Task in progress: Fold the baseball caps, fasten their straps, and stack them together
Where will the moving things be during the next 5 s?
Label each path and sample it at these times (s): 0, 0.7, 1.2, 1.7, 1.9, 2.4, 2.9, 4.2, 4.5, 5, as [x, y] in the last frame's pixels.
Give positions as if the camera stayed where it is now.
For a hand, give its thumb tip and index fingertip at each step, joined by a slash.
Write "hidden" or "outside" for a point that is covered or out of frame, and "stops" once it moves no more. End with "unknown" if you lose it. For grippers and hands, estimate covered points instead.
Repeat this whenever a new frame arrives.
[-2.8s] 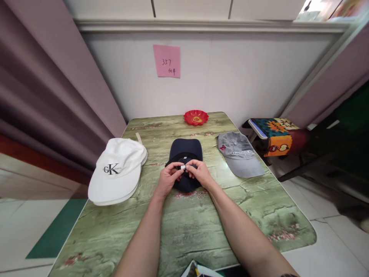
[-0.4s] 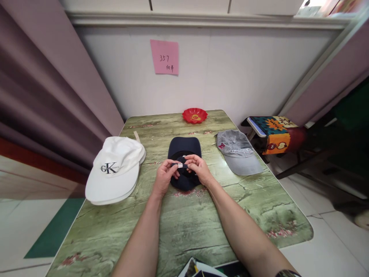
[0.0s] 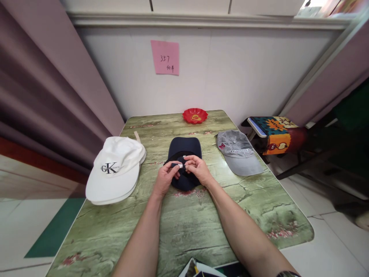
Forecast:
left hand: [179, 166]/[181, 164] [174, 165]/[176, 165] [172, 158]/[172, 162] [171, 158]/[169, 162] [172, 160]/[171, 161] [174, 159]/[172, 162] [173, 161]/[169, 163] [170, 158]/[168, 163] [171, 165]/[172, 163] [173, 166]/[173, 160]
right hand: [186, 167]/[185, 160] [193, 163]/[191, 162] [191, 158]/[192, 163] [174, 163]/[176, 162] [172, 163]/[175, 166] [178, 165]/[177, 159] [173, 165]/[172, 160] [190, 161]/[189, 164] [188, 158]/[186, 161] [177, 166]/[173, 159]

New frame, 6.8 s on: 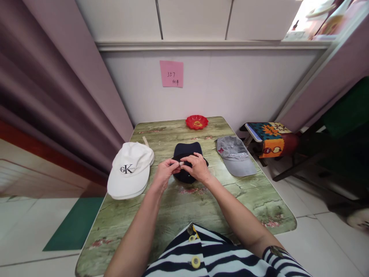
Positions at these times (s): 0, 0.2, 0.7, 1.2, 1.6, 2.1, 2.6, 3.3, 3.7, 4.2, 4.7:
navy baseball cap: [188, 162] [187, 162] [187, 163] [186, 162] [187, 162] [188, 162] [188, 163] [187, 157] [184, 179] [173, 168] [204, 153]
left hand: [182, 163]/[179, 165] [179, 163]/[176, 165] [177, 163]/[176, 163] [180, 164]/[179, 164] [180, 166]/[178, 166] [180, 167]/[178, 169] [168, 171]/[171, 158] [168, 156]/[174, 155] [164, 158]/[184, 157] [154, 157]/[164, 150] [186, 166]/[195, 167]
right hand: [182, 167]/[180, 161] [190, 164]/[188, 163] [192, 165]/[191, 166] [192, 164]/[191, 165] [192, 163]/[191, 165] [195, 164]/[195, 168] [213, 162]/[207, 154] [201, 154]/[197, 152] [195, 156]/[193, 155] [197, 182]/[194, 183] [219, 166]/[220, 164]

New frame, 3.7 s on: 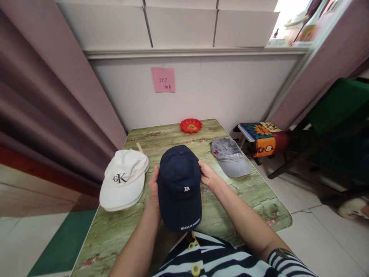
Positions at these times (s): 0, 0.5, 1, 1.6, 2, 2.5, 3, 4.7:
navy baseball cap: [180, 185] [168, 175] [199, 157] [191, 168] [192, 171] [229, 133] [232, 153] [232, 155]
left hand: [158, 165]/[179, 162] [149, 164]/[159, 156] [182, 171]/[191, 172] [184, 171]/[182, 164] [187, 172]/[185, 168] [185, 184]/[183, 185] [185, 185]/[183, 185] [124, 167]/[118, 169]
right hand: [190, 161]/[189, 159] [193, 187]/[191, 187] [215, 169]/[215, 167] [205, 177]/[204, 171] [207, 177]/[203, 174] [246, 149]/[242, 145] [242, 165]/[243, 165] [198, 176]/[202, 183]

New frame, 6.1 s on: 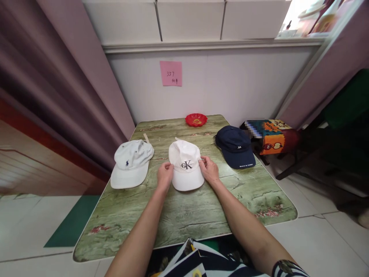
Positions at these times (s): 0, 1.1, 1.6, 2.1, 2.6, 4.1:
white CK baseball cap: [186, 165] [183, 177] [186, 180] [190, 171] [184, 163] [180, 160]
right hand: [201, 161]/[201, 158] [204, 155]/[192, 156] [204, 156]/[190, 157] [210, 153]/[197, 151] [202, 153]/[192, 153] [196, 159]/[196, 158]

